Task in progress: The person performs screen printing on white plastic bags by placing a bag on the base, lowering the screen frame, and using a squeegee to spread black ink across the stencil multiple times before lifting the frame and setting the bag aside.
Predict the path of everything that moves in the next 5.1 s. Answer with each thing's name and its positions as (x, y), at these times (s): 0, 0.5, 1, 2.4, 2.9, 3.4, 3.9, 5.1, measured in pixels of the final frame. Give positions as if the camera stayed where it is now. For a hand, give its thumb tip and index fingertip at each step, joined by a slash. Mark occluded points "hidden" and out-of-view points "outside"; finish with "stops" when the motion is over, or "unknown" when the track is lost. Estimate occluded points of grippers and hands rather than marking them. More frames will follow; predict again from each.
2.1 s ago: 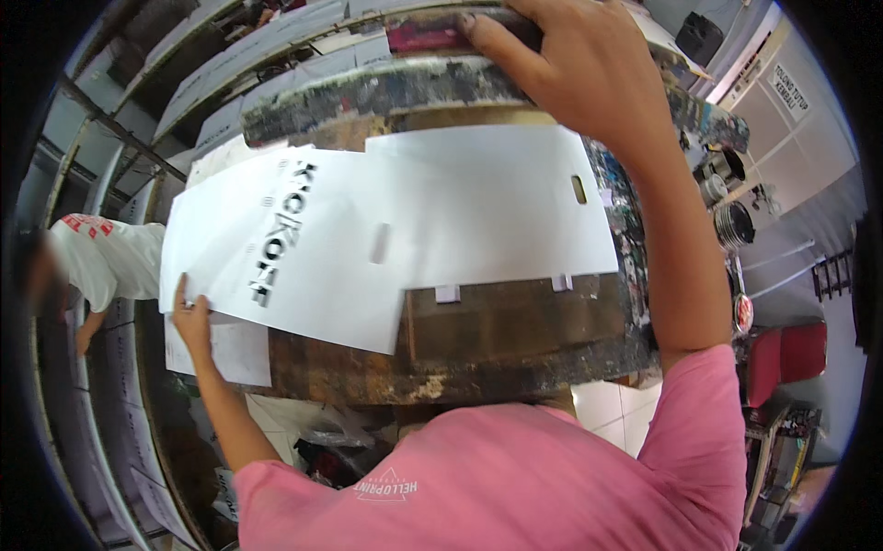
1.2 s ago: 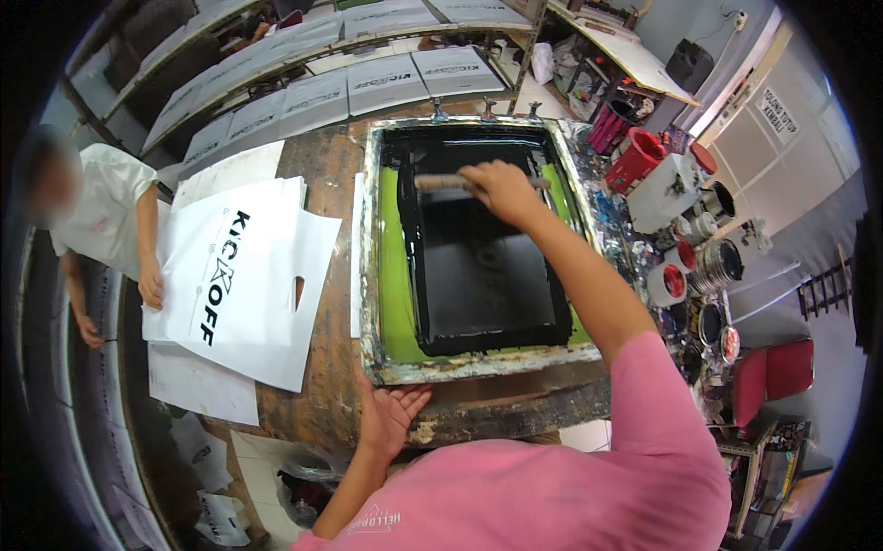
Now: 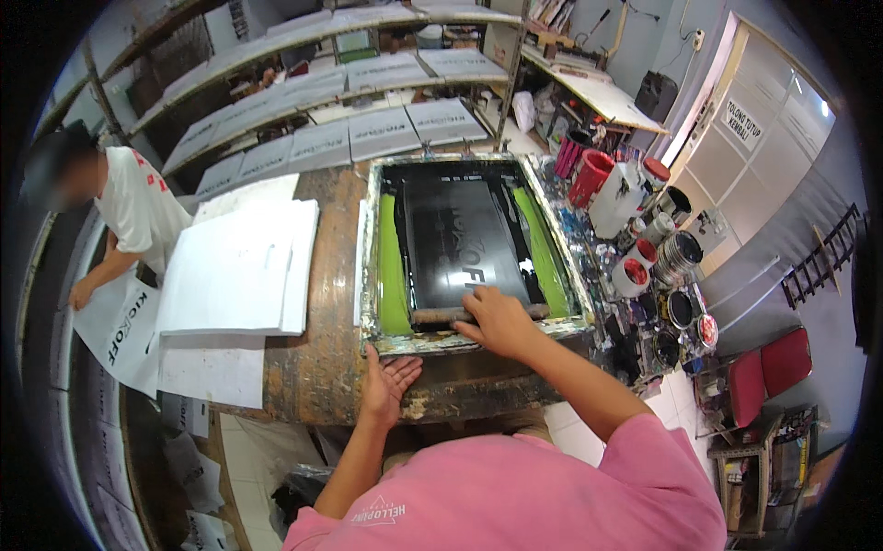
screen printing frame: (469, 248) (476, 178) (482, 135) (470, 203) (464, 253) (455, 263) (460, 254) (429, 123)
wooden squeegee: (479, 313) (469, 171) (479, 116) (474, 214) (477, 337) (450, 226) (473, 289) (446, 88)
white plastic bag: (462, 249) (462, 249) (462, 237) (231, 270) (231, 270) (231, 270) (231, 270) hidden
white plastic bag: hidden hidden hidden (454, 297) hidden hidden hidden (452, 241)
left hand: (364, 343)/(399, 347) (409, 318)/(372, 291) (431, 331)/(388, 305) (341, 314)/(358, 266) (347, 361)/(393, 368) (351, 373)/(387, 383) (352, 367)/(393, 362) (389, 267)/(369, 250)
right hand: (456, 324)/(469, 306) (450, 175)/(471, 164) (448, 115)/(472, 117) (452, 227)/(472, 166) (456, 353)/(466, 338) (432, 238)/(442, 226) (449, 298)/(464, 288) (442, 84)/(459, 79)

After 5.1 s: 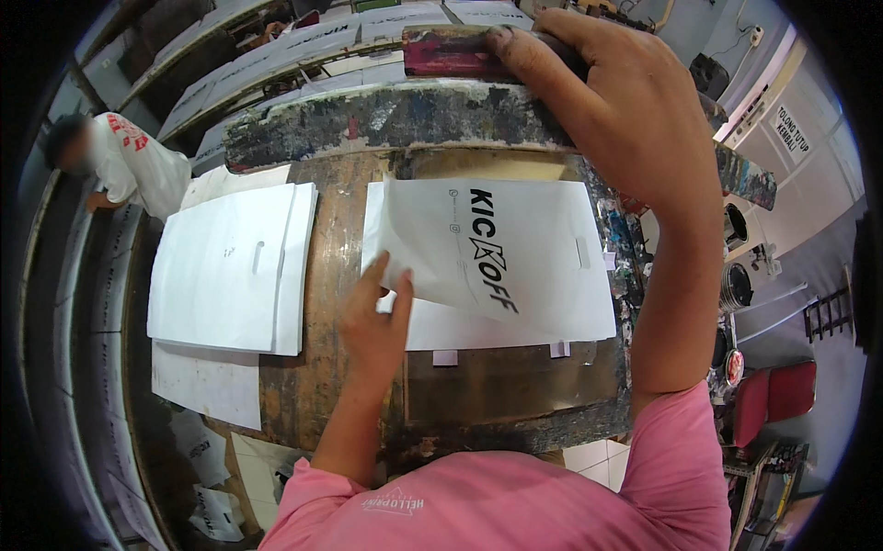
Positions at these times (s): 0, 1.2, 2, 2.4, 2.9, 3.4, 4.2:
screen printing frame: (476, 110) (476, 264) (487, 268) (497, 270) (513, 286) (531, 230) (517, 190)
wooden squeegee: (510, 52) (514, 322) (489, 221) (505, 350) (527, 344) (504, 180) (461, 148)
white plastic bag: (483, 248) (254, 311) (254, 311) (254, 311) (254, 311) (254, 311) hidden
white plastic bag: (483, 331) (483, 331) (483, 331) (483, 331) (483, 331) (483, 331) (506, 269)
left hand: (401, 284)/(376, 259) (370, 380)/(412, 362) (351, 389)/(398, 384) (356, 381)/(404, 376) (315, 395)/(392, 369) (440, 369)/(397, 325) (370, 294)/(362, 271)
right hand: (508, 46)/(531, 38) (513, 335)/(506, 310) (460, 234)/(468, 212) (476, 366)/(484, 340) (490, 359)/(511, 340) (523, 182)/(568, 183) (544, 121)/(589, 165)

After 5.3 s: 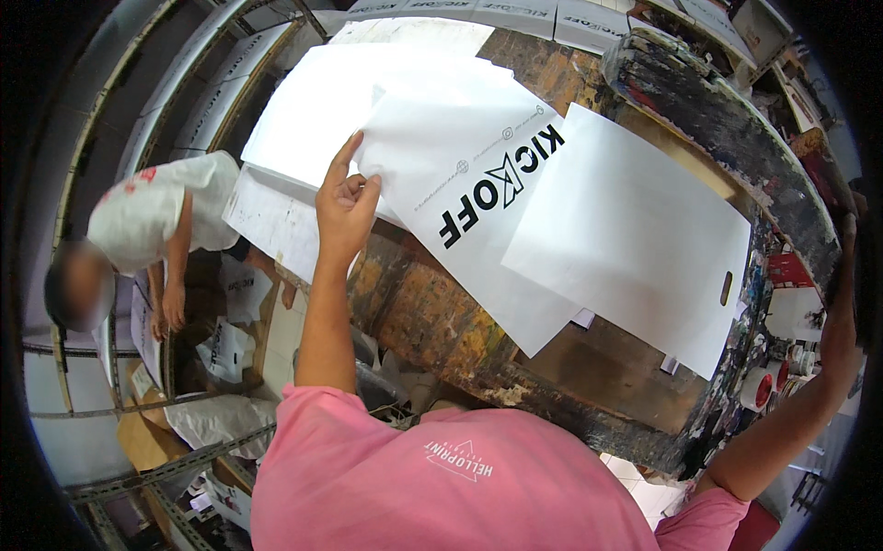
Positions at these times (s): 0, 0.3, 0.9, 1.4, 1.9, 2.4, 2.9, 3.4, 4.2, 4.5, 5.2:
screen printing frame: (745, 145) (744, 143) (766, 187) (682, 278) (651, 251) (653, 249) (714, 288) (797, 259) (830, 230) (805, 226) (703, 267)
wooden squeegee: (825, 179) (823, 182) (819, 190) (663, 352) (647, 287) (675, 186) (693, 349) (828, 235) (849, 189) (833, 196) (704, 319)
white plastic bag: (476, 200) (465, 199) (391, 155) (418, 242) (418, 242) (418, 242) (418, 242) (418, 242) hidden hidden hidden
white plastic bag: (628, 234) (628, 234) (628, 234) (628, 234) (628, 234) (628, 234) (628, 234) (628, 234) (696, 248) (581, 216) (183, 290)
left hand: (375, 179)/(357, 134) (372, 176)/(352, 133) (284, 131)/(255, 116) (495, 290)/(543, 295) (474, 306)/(518, 320) (477, 308)/(514, 312) (439, 302)/(545, 306) (565, 325)/(542, 261) (595, 223)/(590, 190) (416, 187)/(410, 158) (472, 268)/(563, 272)
right hand: (850, 223)/(840, 228) (847, 220)/(835, 229) (830, 202)/(825, 200) (629, 351)/(650, 328) (616, 290)/(636, 268) (647, 174)/(660, 175) (656, 348)/(688, 331) (822, 217)/(831, 222) unknown

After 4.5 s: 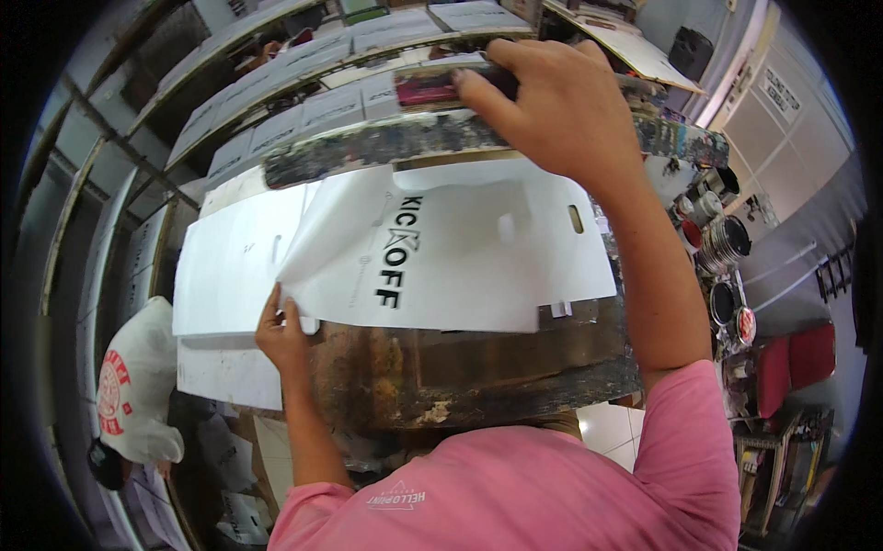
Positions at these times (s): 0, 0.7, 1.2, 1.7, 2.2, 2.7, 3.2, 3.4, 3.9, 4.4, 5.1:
screen printing frame: (483, 131) (484, 224) (485, 235) (492, 237) (495, 234) (497, 185) (489, 137) (490, 125) (493, 141) (482, 148) (488, 232)
wooden squeegee: (490, 85) (521, 256) (483, 144) (494, 234) (514, 294) (506, 163) (490, 93) (491, 86) (500, 102) (504, 109) (515, 325)
white plastic bag: (407, 255) (161, 395) (161, 395) (161, 395) (161, 395) (161, 395) (161, 395) (161, 395) (161, 395) hidden hidden
white plastic bag: (568, 241) (568, 241) (568, 241) (568, 241) (568, 241) (568, 241) (490, 246) (494, 234) (405, 263) (343, 308) (175, 294)
left hand: (287, 300)/(276, 283) (328, 330)/(398, 300) (374, 362)/(417, 353) (372, 358)/(415, 351) (370, 348)/(418, 342) (398, 296)/(387, 252) (462, 331)/(412, 301) (450, 285)/(420, 263) (300, 325)/(293, 312) (319, 314)/(281, 290) (361, 360)/(417, 354)
right hand: (468, 83)/(502, 68) (509, 277)/(503, 229) (471, 147)/(463, 140) (471, 251)/(473, 228) (485, 311)/(500, 293) (474, 171)/(507, 159) (468, 97)/(512, 95) (468, 86)/(512, 85) (469, 104)/(511, 98) (480, 114)/(501, 76) (489, 345)/(496, 321)

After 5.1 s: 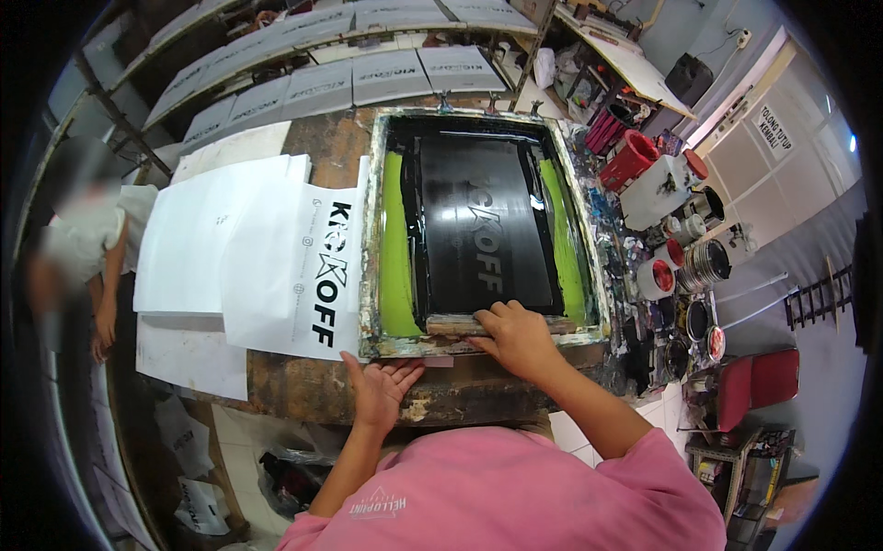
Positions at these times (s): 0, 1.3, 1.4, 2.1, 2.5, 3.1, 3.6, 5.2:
screen printing frame: (480, 227) (505, 208) (503, 207) (506, 95) (497, 82) (499, 101) (501, 123) (493, 232)
wooden squeegee: (499, 325) (529, 262) (531, 246) (526, 40) (518, 28) (536, 53) (537, 92) (490, 307)
white plastic bag: (468, 323) (468, 323) (468, 323) (468, 323) (515, 199) (422, 232) (238, 276) (108, 274)
left hand: (336, 351)/(393, 347) (288, 358)/(374, 313) (288, 351)/(373, 299) (428, 335)/(379, 297) (397, 237)/(383, 219) (304, 273)/(285, 248) (166, 304)/(145, 288) (348, 354)/(386, 352)
right hand: (472, 344)/(480, 319) (495, 274)/(520, 249) (498, 257)/(524, 234) (526, 34)/(556, 72) (520, 6)/(556, 57) (522, 47)/(549, 51) (523, 85)/(551, 83) (466, 302)/(468, 274)

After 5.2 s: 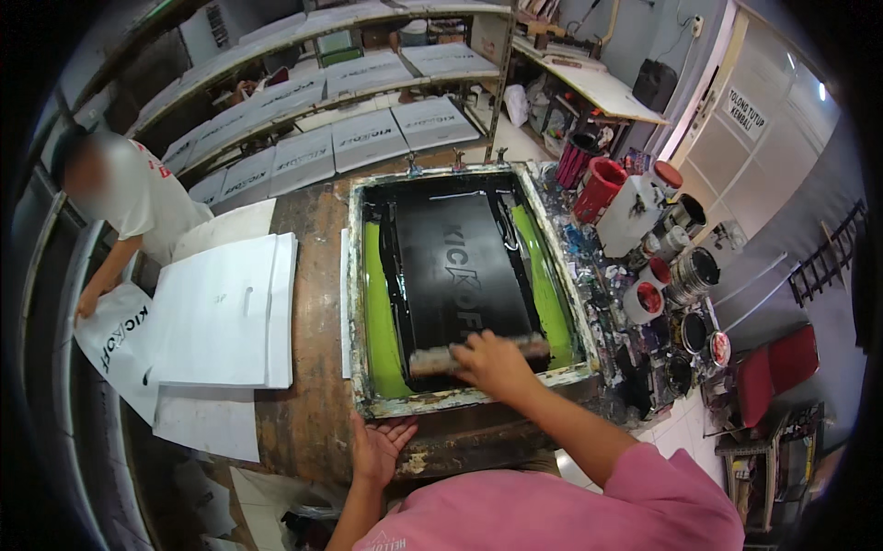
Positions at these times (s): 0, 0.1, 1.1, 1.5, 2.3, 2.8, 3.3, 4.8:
screen printing frame: (466, 287) (468, 287) (441, 299) (441, 299) (441, 299) (445, 255) (450, 191) (427, 170)
wooden squeegee: (479, 355) (481, 366) (477, 357) (481, 355) (487, 351) (467, 267) (410, 174) hidden
white plastic bag: (456, 306) (456, 306) (456, 306) (456, 306) (456, 306) (456, 306) (456, 306) (451, 268)
left hand: (348, 413)/(386, 408) (349, 413)/(386, 407) (376, 394)/(411, 379) (376, 394)/(411, 372) (365, 399)/(412, 377) (322, 425)/(367, 344) (430, 386)/(380, 352) (362, 319)/(351, 298)
right hand: (454, 354)/(453, 327) (459, 385)/(459, 360) (485, 371)/(488, 355) (490, 367)/(492, 350) (488, 365)/(492, 340) (451, 285)/(478, 250) (409, 162)/(485, 187) (400, 113)/(477, 153)

